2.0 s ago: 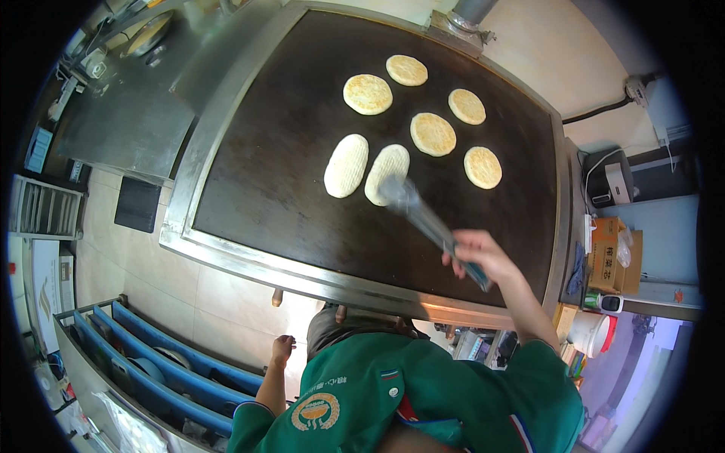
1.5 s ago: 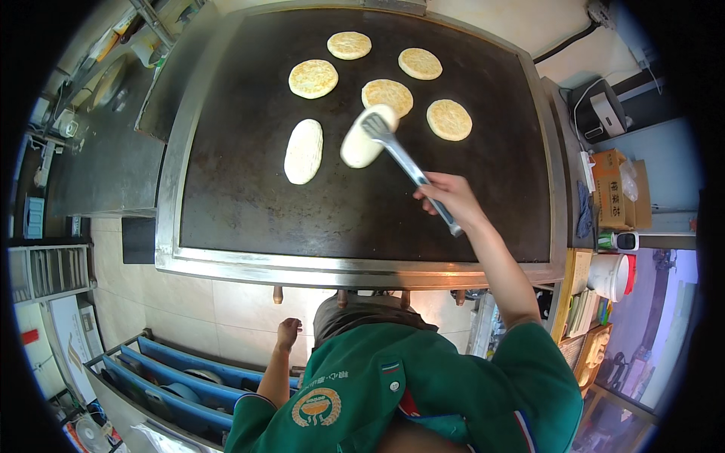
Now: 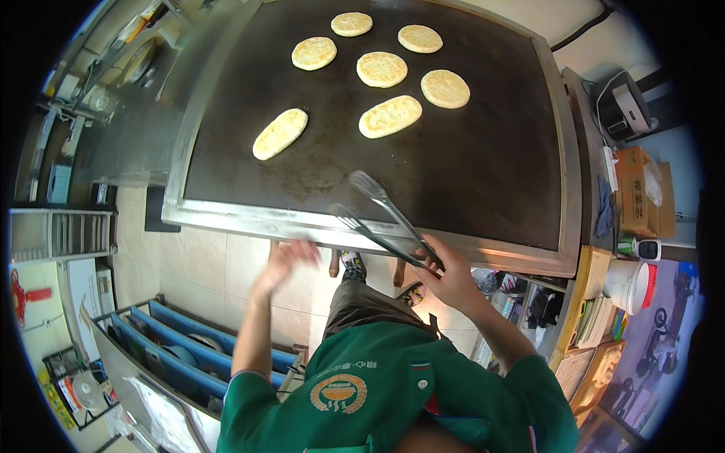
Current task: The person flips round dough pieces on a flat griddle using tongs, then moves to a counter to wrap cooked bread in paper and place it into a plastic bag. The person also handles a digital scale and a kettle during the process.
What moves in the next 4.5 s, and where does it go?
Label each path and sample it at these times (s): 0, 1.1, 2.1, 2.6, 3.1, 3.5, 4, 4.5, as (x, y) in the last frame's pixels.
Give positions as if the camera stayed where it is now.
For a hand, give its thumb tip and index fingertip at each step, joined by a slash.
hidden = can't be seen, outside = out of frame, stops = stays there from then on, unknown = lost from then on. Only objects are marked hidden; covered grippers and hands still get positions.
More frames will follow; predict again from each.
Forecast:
metal tongs: (391, 224) (418, 217) (559, 321) (552, 327) (565, 379) (564, 393) stops
oval flatbread: (280, 134) (293, 126) (320, 108) (320, 108) (320, 108) (320, 108) (320, 108) hidden
left hand: (299, 251)/(308, 253) (276, 126)/(266, 115) (434, 294)/(433, 292) (356, 297)/(348, 292) (381, 298)/(376, 295) (362, 310)/(359, 305) (327, 302)/(323, 300) (388, 306)/(383, 305)
right hand: (415, 270)/(423, 234) (432, 269)/(446, 236) (549, 334)/(559, 334) (545, 343)/(555, 342) (551, 390)/(559, 395) (554, 372)/(569, 373) (430, 403)/(440, 396) (381, 449)/(389, 449)

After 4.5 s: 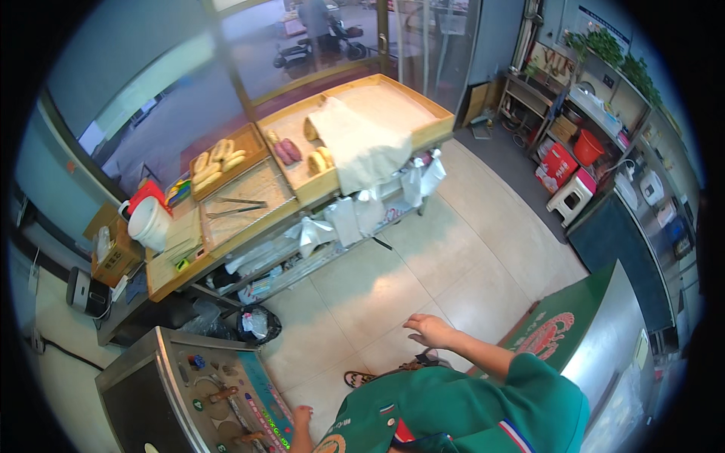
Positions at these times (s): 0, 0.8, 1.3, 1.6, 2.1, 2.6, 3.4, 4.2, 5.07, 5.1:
clear plastic bag of yellow food: hidden hidden (668, 159) (668, 159) (668, 159) (668, 159) (668, 159) (667, 163) (663, 187) (662, 188)
left hand: (307, 406)/(311, 408) (385, 322)/(380, 322) (415, 242)/(411, 245) (464, 212)/(458, 214) (508, 217)/(504, 217) (541, 194)/(537, 194) (619, 202)/(624, 195) (620, 203)/(619, 193) (630, 195)/(627, 185) (633, 194)/(631, 185)
right hand: (411, 337)/(406, 327) (515, 324)/(517, 316) (531, 252)/(533, 248) (547, 260)/(548, 258) (596, 233)/(597, 232) (606, 217)/(606, 217) (649, 196)/(650, 193) (677, 155)/(684, 154) (674, 176)/(672, 173) (671, 178)/(669, 176)

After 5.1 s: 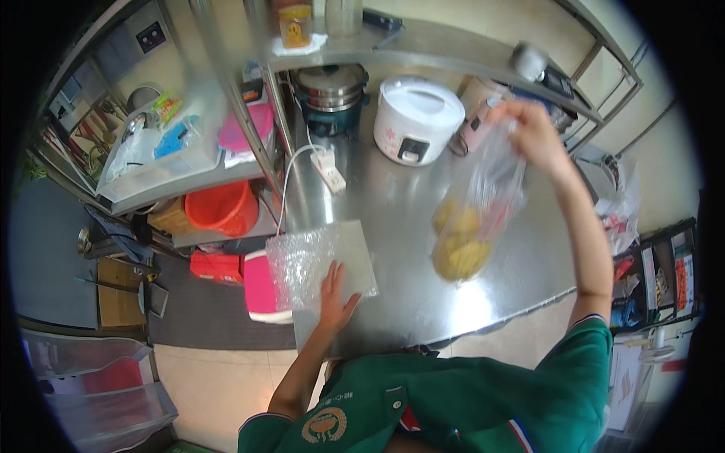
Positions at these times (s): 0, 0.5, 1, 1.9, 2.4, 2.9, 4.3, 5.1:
clear plastic bag of yellow food: (470, 224) (448, 312) (424, 309) (425, 308) (422, 333) (234, 397) (217, 284) (244, 212)
left hand: (364, 297)/(343, 265) (422, 304)/(427, 301) (384, 317)/(384, 310) (374, 306)/(378, 309) (411, 364)/(402, 368) (216, 399)/(208, 386) (229, 219)/(232, 225) (203, 225)/(207, 225)
right hand: (505, 126)/(490, 121) (479, 315)/(472, 304) (454, 332)/(461, 300) (461, 331)/(463, 311) (469, 326)/(463, 324) (242, 396)/(242, 391) (232, 289)/(231, 288) (254, 207)/(257, 202)

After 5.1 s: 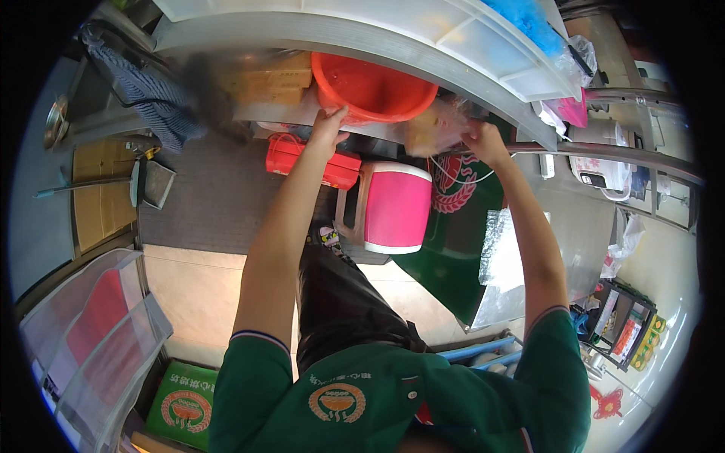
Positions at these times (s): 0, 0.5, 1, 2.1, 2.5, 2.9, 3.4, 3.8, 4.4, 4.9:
steel basin: (259, 45) (259, 45) (259, 45) (252, 59) (261, 49) (261, 49) (261, 49) (261, 49) hidden hidden
left hand: (343, 110)/(337, 108) (290, 176)/(292, 175) (273, 298)/(271, 306) (275, 134)/(276, 128) (263, 293)/(260, 293) (214, 285)/(212, 288) (383, 293)/(385, 277) (494, 305)/(515, 294) (518, 304)/(527, 297) (465, 327)/(459, 331)
right hand: (464, 136)/(469, 132) (439, 135)/(445, 110) (381, 200)/(377, 185) (324, 51)/(324, 49) (327, 167)/(324, 157) (377, 328)/(379, 321) (391, 370)/(391, 368) (396, 381)/(396, 379) (527, 325)/(531, 319) (577, 165)/(570, 158)

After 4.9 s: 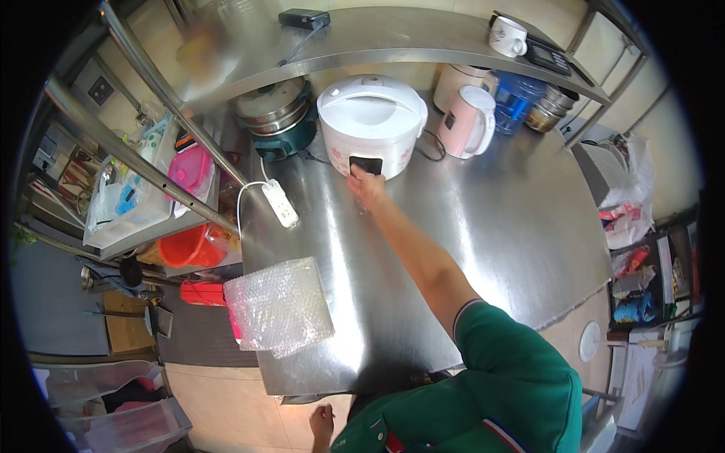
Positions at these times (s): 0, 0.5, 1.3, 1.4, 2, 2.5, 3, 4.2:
white rice cooker: (370, 125) (372, 101) stops
pink electric kettle: (467, 121) (467, 121) (463, 126) (468, 128) outside outside stops
left hand: (331, 405)/(331, 410) (365, 421)/(366, 421) (345, 392)/(347, 394) (346, 394)/(348, 396) (354, 412)/(357, 412) (369, 414)/(370, 415) (370, 411)/(373, 412) (381, 412)/(382, 412)
right hand: (351, 172)/(361, 169) (395, 147)/(404, 136) (469, 131)/(470, 134) (477, 136)/(478, 137) outside (358, 15)/(355, 1) (298, 19)/(313, 21) (309, 23)/(307, 5)

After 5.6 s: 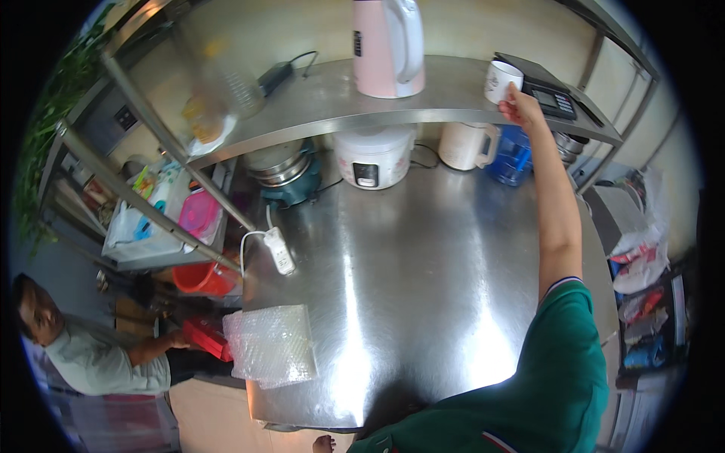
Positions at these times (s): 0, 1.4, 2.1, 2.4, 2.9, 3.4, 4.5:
white mug: (503, 83) (266, 124) hidden hidden hidden hidden hidden
left hand: (329, 438)/(328, 437) outside outside outside outside outside outside
right hand: (507, 83)/(506, 99) (334, 330)/(335, 330) outside outside outside (255, 435)/(256, 432) outside

